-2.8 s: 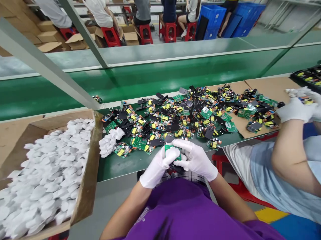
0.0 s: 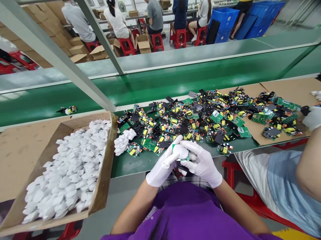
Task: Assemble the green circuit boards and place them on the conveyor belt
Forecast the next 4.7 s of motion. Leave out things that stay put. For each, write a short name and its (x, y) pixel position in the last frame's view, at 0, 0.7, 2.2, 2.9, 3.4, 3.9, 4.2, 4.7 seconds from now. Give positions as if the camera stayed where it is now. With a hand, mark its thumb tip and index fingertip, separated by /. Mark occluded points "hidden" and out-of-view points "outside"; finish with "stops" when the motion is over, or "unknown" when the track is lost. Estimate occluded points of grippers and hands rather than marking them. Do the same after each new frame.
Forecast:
green circuit board with yellow parts and black flap: (181, 153) (178, 157) hidden (183, 163) (176, 163) stops
flat white pad: (181, 152) hidden hidden (182, 164) (173, 162) (176, 163) stops
left hand: (180, 153)/(181, 136) (183, 154)/(186, 148) (182, 170)/(187, 170) (178, 157)/(182, 154) (167, 152)/(179, 159) (172, 153)/(179, 168) (170, 153)/(176, 161) (177, 155)/(181, 157)
right hand: (181, 162)/(180, 144) (183, 165)/(175, 156) (183, 169)/(179, 159) unknown

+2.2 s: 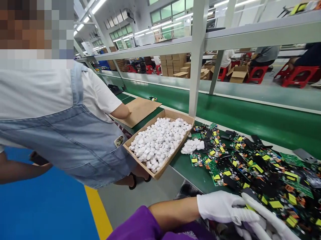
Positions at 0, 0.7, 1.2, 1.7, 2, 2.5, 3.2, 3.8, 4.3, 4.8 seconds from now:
green circuit board with yellow parts and black flap: hidden (251, 214) (249, 207) (255, 210) (255, 210) (256, 209) (254, 207) (240, 181) (248, 183) (231, 187)
flat white pad: hidden (249, 214) (246, 202) (252, 207) (252, 207) (253, 207) (250, 204) (239, 177) (248, 181) (230, 185)
left hand: (265, 224)/(260, 229) (250, 202)/(252, 203) (248, 186)/(256, 206) (257, 194)/(253, 215) (254, 191)/(252, 205) (266, 202)/(261, 207) (269, 216)/(257, 200) (244, 176)/(244, 168) (254, 194)/(247, 171) (234, 198)/(233, 177)

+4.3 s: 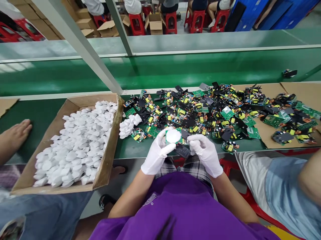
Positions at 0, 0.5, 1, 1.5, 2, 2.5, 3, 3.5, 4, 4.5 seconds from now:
green circuit board with yellow parts and black flap: (174, 137) (164, 149) (124, 152) (127, 146) (131, 139) (188, 147) (184, 144) (180, 149) (186, 134) (185, 153)
flat white pad: (173, 136) (163, 148) (122, 151) hidden hidden hidden hidden hidden hidden hidden
small white pad: hidden hidden hidden hidden (159, 128) (212, 157) (196, 144) (191, 141) hidden hidden
left hand: (177, 143)/(172, 127) (166, 158)/(164, 139) (132, 147)/(127, 137) unknown
right hand: (190, 141)/(187, 139) (184, 142)/(182, 142) (134, 126)/(125, 122) (124, 129)/(123, 131) (155, 119)/(149, 117) (209, 152)/(203, 147) (200, 152)/(195, 141) (200, 147)/(193, 136) (197, 134)/(188, 125) (183, 153)/(180, 157)

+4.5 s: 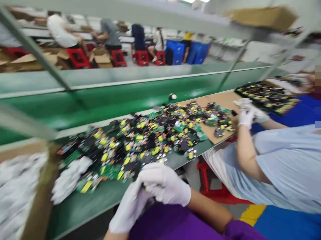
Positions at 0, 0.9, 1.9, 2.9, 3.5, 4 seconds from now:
green circuit board with yellow parts and black flap: (148, 189) (151, 183) (141, 179) (140, 177) (140, 180) (148, 185)
small white pad: hidden (149, 171) hidden (145, 182) (143, 185) (143, 189)
left hand: (145, 176)/(152, 176) (148, 185)/(153, 180) (147, 184)/(147, 167) (144, 187)/(144, 167) (145, 183)/(149, 187) (142, 176)/(145, 193)
right hand: (144, 191)/(142, 198) (154, 177)/(153, 166) (150, 189)/(140, 179) (147, 190)/(145, 180) (144, 196)/(141, 180) (138, 204)/(136, 176)

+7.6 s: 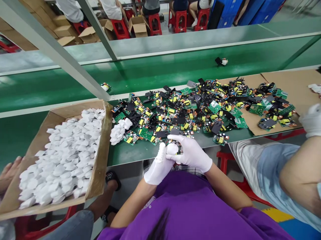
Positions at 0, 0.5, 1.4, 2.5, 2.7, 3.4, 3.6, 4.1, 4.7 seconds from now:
green circuit board with yellow parts and black flap: (174, 149) (173, 148) hidden (160, 67) (150, 72) (139, 79) (132, 78) (96, 81) (96, 81)
small white pad: (172, 149) (171, 148) hidden (159, 67) (150, 73) (138, 76) (130, 78) (95, 82) (95, 82)
green circuit board with yellow parts and dark gray flap: hidden hidden hidden hidden hidden hidden hidden (124, 150) (117, 142)
left hand: (174, 145)/(178, 148) (166, 138)/(174, 150) unknown

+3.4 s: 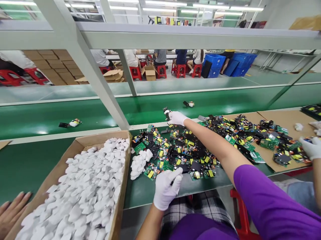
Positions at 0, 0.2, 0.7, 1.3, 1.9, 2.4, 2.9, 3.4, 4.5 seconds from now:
green circuit board with yellow parts and black flap: (168, 115) (168, 115) (151, 120) stops
small white pad: (167, 112) (166, 115) (150, 120) stops
green circuit board with yellow parts and dark gray flap: hidden hidden (152, 184) (143, 174) (146, 170) (141, 170) (175, 162) (179, 160) (155, 153)
small white pad: hidden hidden hidden (149, 156) (152, 157) (164, 150) (188, 160) (190, 159) hidden
left hand: (179, 176)/(183, 171) (178, 174)/(179, 169) (165, 183)/(162, 182) (152, 174)/(148, 171) (152, 170)/(149, 165) (150, 169)/(145, 167) (183, 164)/(180, 163) (180, 157)/(178, 157) (165, 155)/(161, 154)
right hand: (166, 123)/(168, 120) (169, 120)/(171, 119) (162, 169)/(154, 159) (155, 159)/(154, 158) (155, 158)/(155, 153) (166, 156)/(164, 151) (191, 167)/(194, 170) (197, 160)/(197, 154) (205, 166)/(199, 166)

